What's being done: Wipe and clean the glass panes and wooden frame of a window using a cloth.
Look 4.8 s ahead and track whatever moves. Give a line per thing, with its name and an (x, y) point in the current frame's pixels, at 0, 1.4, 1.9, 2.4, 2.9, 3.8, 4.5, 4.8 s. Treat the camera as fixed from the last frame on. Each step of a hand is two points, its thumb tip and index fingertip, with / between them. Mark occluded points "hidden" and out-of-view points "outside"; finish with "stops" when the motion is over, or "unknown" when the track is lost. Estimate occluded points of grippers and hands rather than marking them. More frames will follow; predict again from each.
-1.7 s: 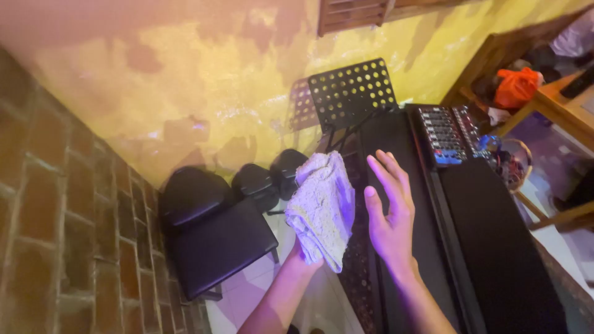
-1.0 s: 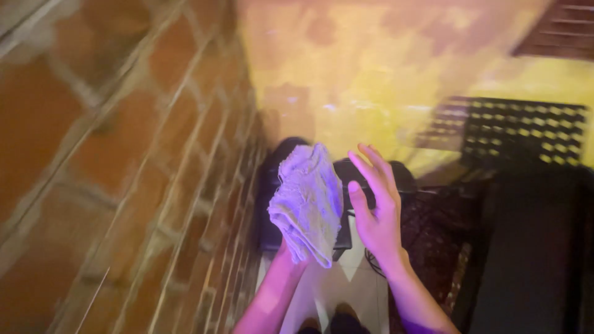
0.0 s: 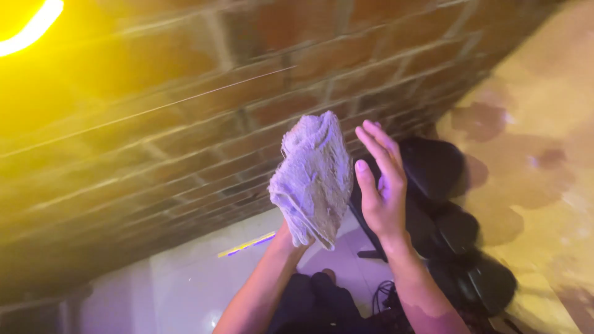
light grey cleaning cloth: (312, 178) outside outside outside outside outside outside outside
left hand: (321, 157)/(323, 131) outside outside outside outside outside outside outside
right hand: (359, 162)/(360, 132) outside outside outside outside outside outside outside

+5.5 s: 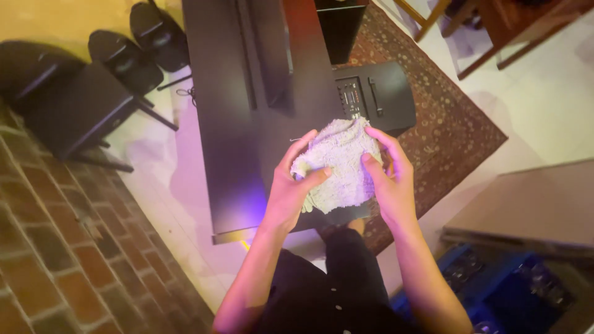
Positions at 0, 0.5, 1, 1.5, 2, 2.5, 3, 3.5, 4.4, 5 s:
light grey cleaning cloth: (337, 166) (337, 177) (278, 188) (270, 186) (307, 178) (310, 209) (318, 138) (348, 55) (352, 22) outside
left hand: (330, 174)/(318, 135) (316, 172)/(305, 149) (256, 188)/(242, 167) (248, 191)/(227, 175) (292, 192)/(260, 184) (313, 222)/(265, 223) (320, 146)/(282, 148) (354, 59)/(322, 65) (357, 24)/(325, 28) outside
right hand: (362, 157)/(367, 131) (354, 167)/(353, 142) (294, 176)/(288, 153) (281, 168)/(268, 147) (313, 152)/(292, 138) (308, 179)/(286, 170) (316, 110)/(296, 102) (337, 30)/(318, 26) outside outside

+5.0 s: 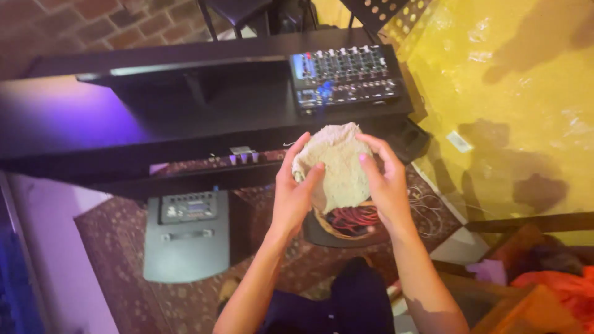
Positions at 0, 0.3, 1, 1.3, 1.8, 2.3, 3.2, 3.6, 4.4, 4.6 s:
light grey cleaning cloth: (334, 167) (381, 169) (421, 162) (451, 156) (562, 119) outside outside outside outside outside
left hand: (322, 167)/(310, 135) (367, 166)/(352, 138) (411, 158)/(400, 128) (440, 151)/(430, 123) (549, 115)/(533, 87) outside outside outside outside outside
right hand: (360, 157)/(357, 138) (405, 156)/(400, 137) (446, 154)/(443, 136) (477, 149)/(474, 133) (583, 116)/(584, 94) outside outside outside outside outside

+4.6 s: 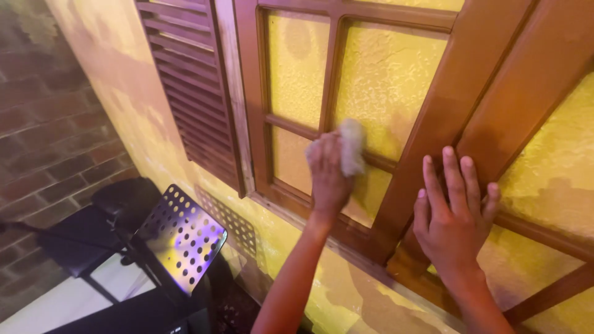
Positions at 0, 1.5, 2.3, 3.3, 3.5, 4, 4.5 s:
light grey cleaning cloth: (341, 148) (291, 146) (270, 148) (253, 144) (250, 152) (254, 138) (251, 139)
left hand: (358, 164)/(341, 140) (296, 161)/(280, 138) (277, 155)/(260, 142) (266, 157)/(249, 136) (267, 162)/(248, 143) (264, 155)/(249, 131) (267, 155)/(249, 136)
right hand: (424, 192)/(427, 162) (392, 176)/(424, 140) (383, 168)/(423, 135) unknown

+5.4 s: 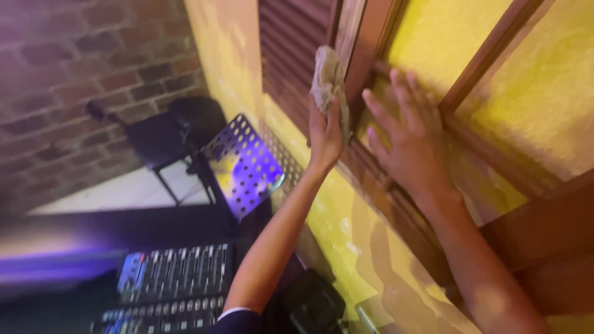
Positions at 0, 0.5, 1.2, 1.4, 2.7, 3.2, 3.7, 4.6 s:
light grey cleaning cloth: (329, 85) (329, 97) (331, 72) (327, 56) outside outside outside outside
left hand: (333, 99)/(325, 79) (334, 113)/(322, 92) (340, 91)/(320, 65) (369, 58)/(343, 28) outside outside outside outside
right hand: (370, 131)/(366, 95) (372, 123)/(366, 90) (346, 93)/(347, 50) (341, 56)/(340, 13) outside outside unknown

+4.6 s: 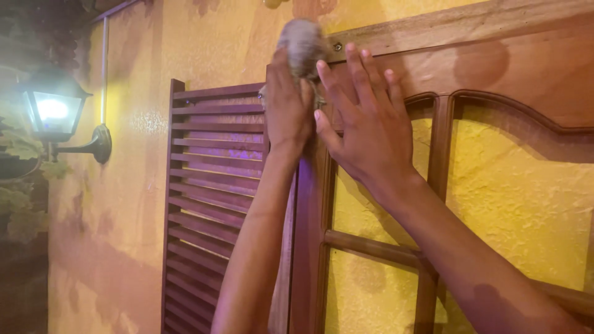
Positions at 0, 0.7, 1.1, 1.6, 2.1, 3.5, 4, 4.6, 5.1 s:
light grey cleaning cloth: (301, 51) (389, 27) (347, 24) (387, 23) outside outside outside outside outside
left hand: (321, 82)/(302, 43) (380, 69)/(373, 23) (353, 50)/(329, 12) (399, 57)/(389, 10) (584, 26)/outside outside outside outside outside
right hand: (319, 113)/(320, 60) (349, 83)/(358, 27) (366, 83)/(372, 22) (452, 81)/(465, 8) outside outside outside outside outside

